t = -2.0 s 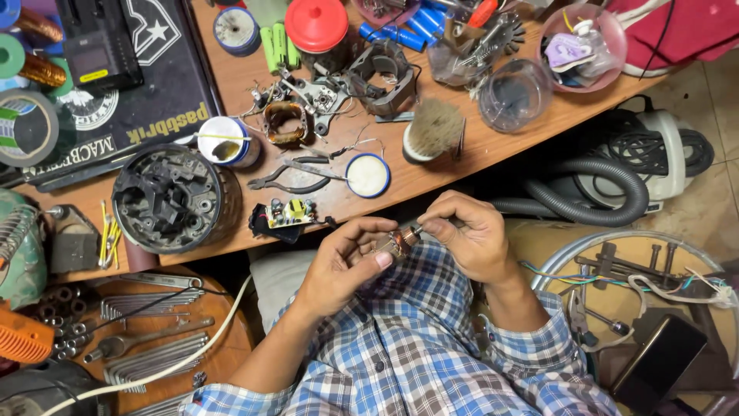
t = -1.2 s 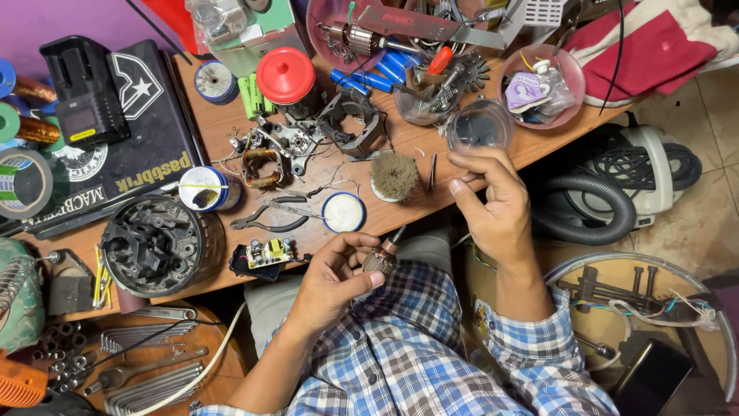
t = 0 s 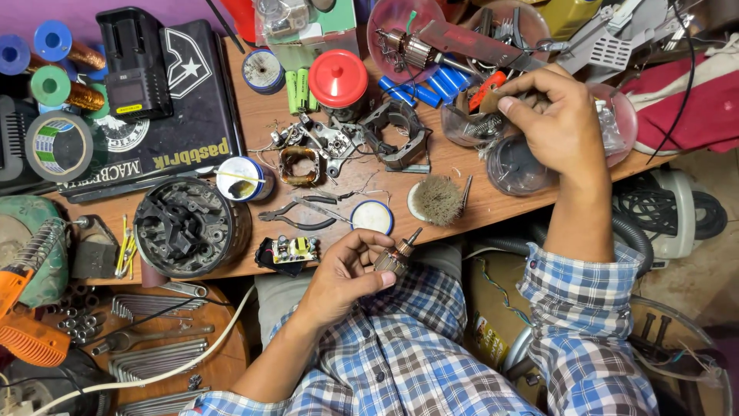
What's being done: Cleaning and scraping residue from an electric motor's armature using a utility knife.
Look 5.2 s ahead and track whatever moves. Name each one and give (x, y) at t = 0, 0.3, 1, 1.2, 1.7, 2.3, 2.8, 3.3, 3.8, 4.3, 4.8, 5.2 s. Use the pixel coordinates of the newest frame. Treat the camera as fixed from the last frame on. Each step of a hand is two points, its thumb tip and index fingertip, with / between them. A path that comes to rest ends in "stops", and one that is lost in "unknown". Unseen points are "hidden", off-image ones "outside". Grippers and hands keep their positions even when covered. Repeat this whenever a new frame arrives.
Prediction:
small motor armature with copper windings: (394, 261) (392, 262) (389, 261) (387, 261) (384, 260) (382, 252) (372, 267) (367, 284) (364, 298) stops
folded piece of brown sandpaper: (493, 102) (509, 90) (519, 76) (522, 75) (514, 81) (538, 154) (427, 281) (406, 298) (391, 304) stops
left hand: (392, 279)/(390, 244) (391, 278)/(389, 245) (387, 279)/(384, 247) (385, 279)/(382, 247) (383, 277)/(379, 247) (377, 268)/(374, 239) (359, 278)/(367, 250) (361, 304)/(364, 264) (367, 323)/(360, 277) stops
right hand: (502, 101)/(501, 93) (522, 86)/(524, 80) (543, 64)/(549, 61) (552, 61)/(560, 57) (544, 63)/(548, 53) (544, 163)/(558, 137) (437, 277)/(439, 260) (402, 300)/(411, 268) (388, 304)/(397, 272) (389, 303)/(398, 282) (389, 305)/(398, 285) (391, 305)/(400, 288)

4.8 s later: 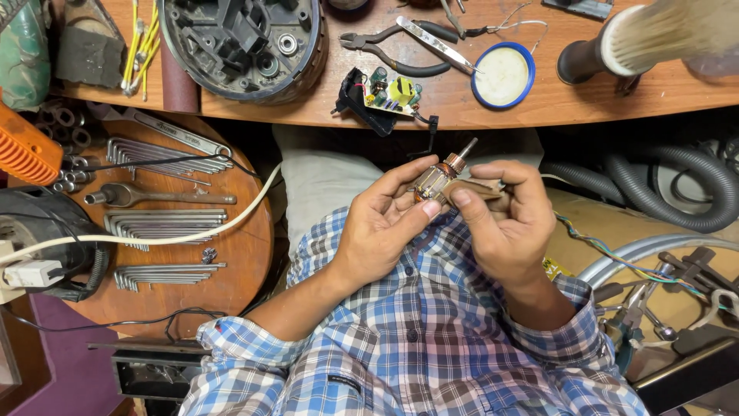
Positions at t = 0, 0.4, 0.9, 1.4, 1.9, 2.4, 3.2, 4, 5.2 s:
right hand: (462, 193)/(479, 173) (464, 194)/(480, 176) (469, 193)/(485, 176) (464, 196)/(482, 181) (465, 196)/(485, 182) (457, 201)/(477, 189) (457, 195)/(477, 186) (455, 195)/(474, 186) (454, 193)/(470, 184)

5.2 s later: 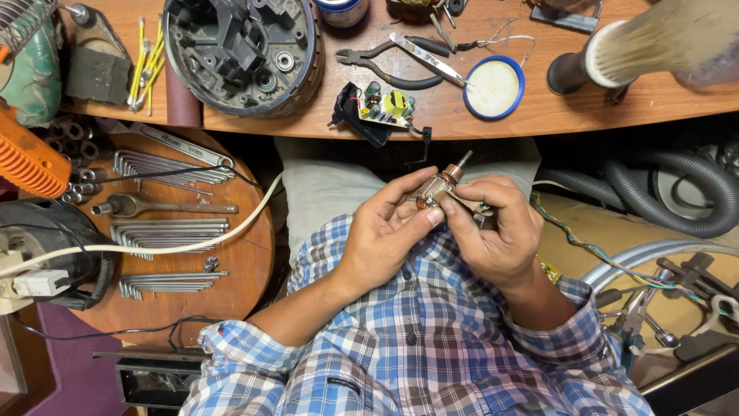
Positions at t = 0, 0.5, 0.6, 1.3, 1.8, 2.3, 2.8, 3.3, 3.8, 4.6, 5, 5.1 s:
folded piece of brown sandpaper: (465, 205) (466, 204) (465, 207) (491, 205) (486, 212) (466, 225) (466, 225) (469, 227) stops
right hand: (448, 200)/(464, 191) (447, 198)/(464, 191) (447, 200)/(464, 193) (474, 202)/(500, 194) (465, 214)/(492, 192) (440, 212)/(454, 206) (440, 211)/(455, 211) (446, 210)/(458, 213) (441, 215)/(459, 213) stops

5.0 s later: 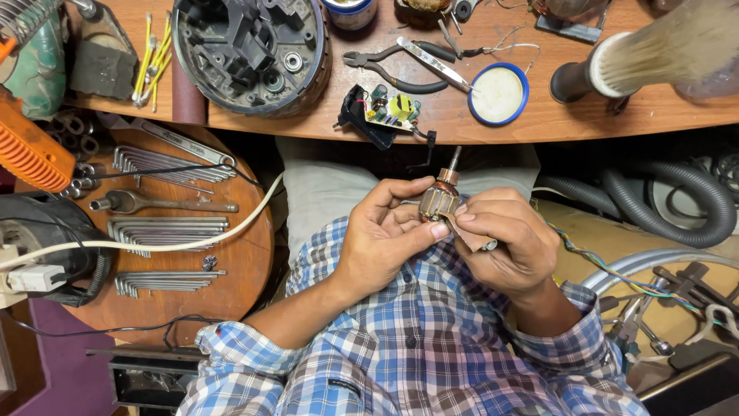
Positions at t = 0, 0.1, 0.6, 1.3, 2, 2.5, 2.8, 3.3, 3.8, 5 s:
folded piece of brown sandpaper: (470, 235) (473, 236) (473, 236) (475, 236) (470, 237) (481, 231) (494, 218) (472, 230) stops
right hand: (444, 221)/(461, 221) (444, 223)/(462, 221) (445, 219)/(462, 220) (446, 219)/(462, 221) (452, 214)/(457, 222) (460, 216)/(469, 220) (466, 211)/(482, 207) (449, 215)/(459, 216) stops

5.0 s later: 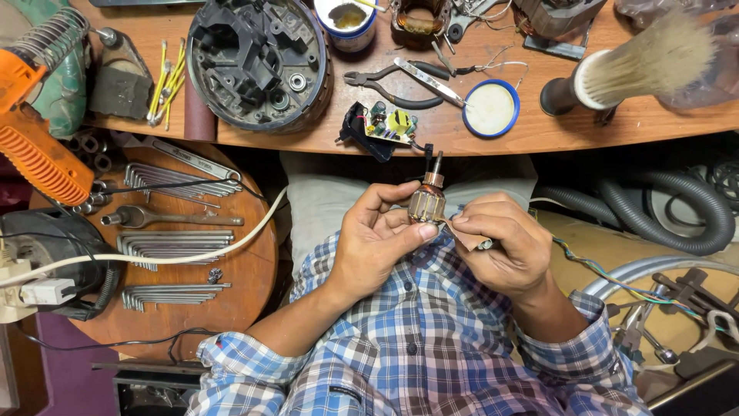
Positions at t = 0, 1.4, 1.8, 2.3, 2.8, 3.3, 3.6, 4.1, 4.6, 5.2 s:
folded piece of brown sandpaper: (468, 237) (473, 220) (476, 220) (471, 223) (475, 218) (471, 222) (474, 218) (470, 224) (476, 217) (476, 218)
right hand: (445, 220)/(456, 223) (453, 216)/(465, 206) stops

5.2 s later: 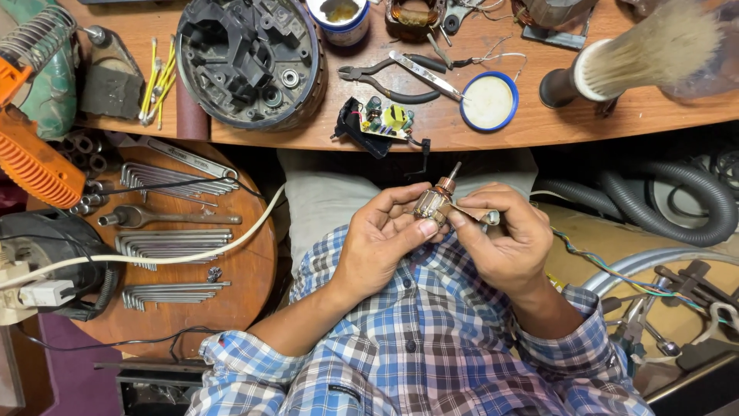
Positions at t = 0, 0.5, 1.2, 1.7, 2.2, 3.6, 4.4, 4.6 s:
small motor armature with copper windings: (434, 203) (436, 202) (434, 203) (433, 200) (433, 202) (433, 200) (426, 193) (425, 189)
folded piece of brown sandpaper: (475, 215) (473, 217) (477, 211) (472, 219) (477, 214) (470, 213) (462, 207) (460, 205)
left hand: (435, 227)/(429, 184) (433, 224)/(429, 183) (433, 224)/(429, 183) (431, 222)/(428, 182) (431, 220)/(430, 181) (434, 226)/(430, 182) (419, 214)/(423, 172) (419, 209)/(424, 162)
right hand: (452, 212)/(463, 206) (454, 209)/(465, 203) (455, 210)/(464, 202) (455, 213)/(464, 205) (455, 213)/(465, 206) (449, 210)/(460, 201) (445, 202)/(454, 190) (448, 201)/(455, 189)

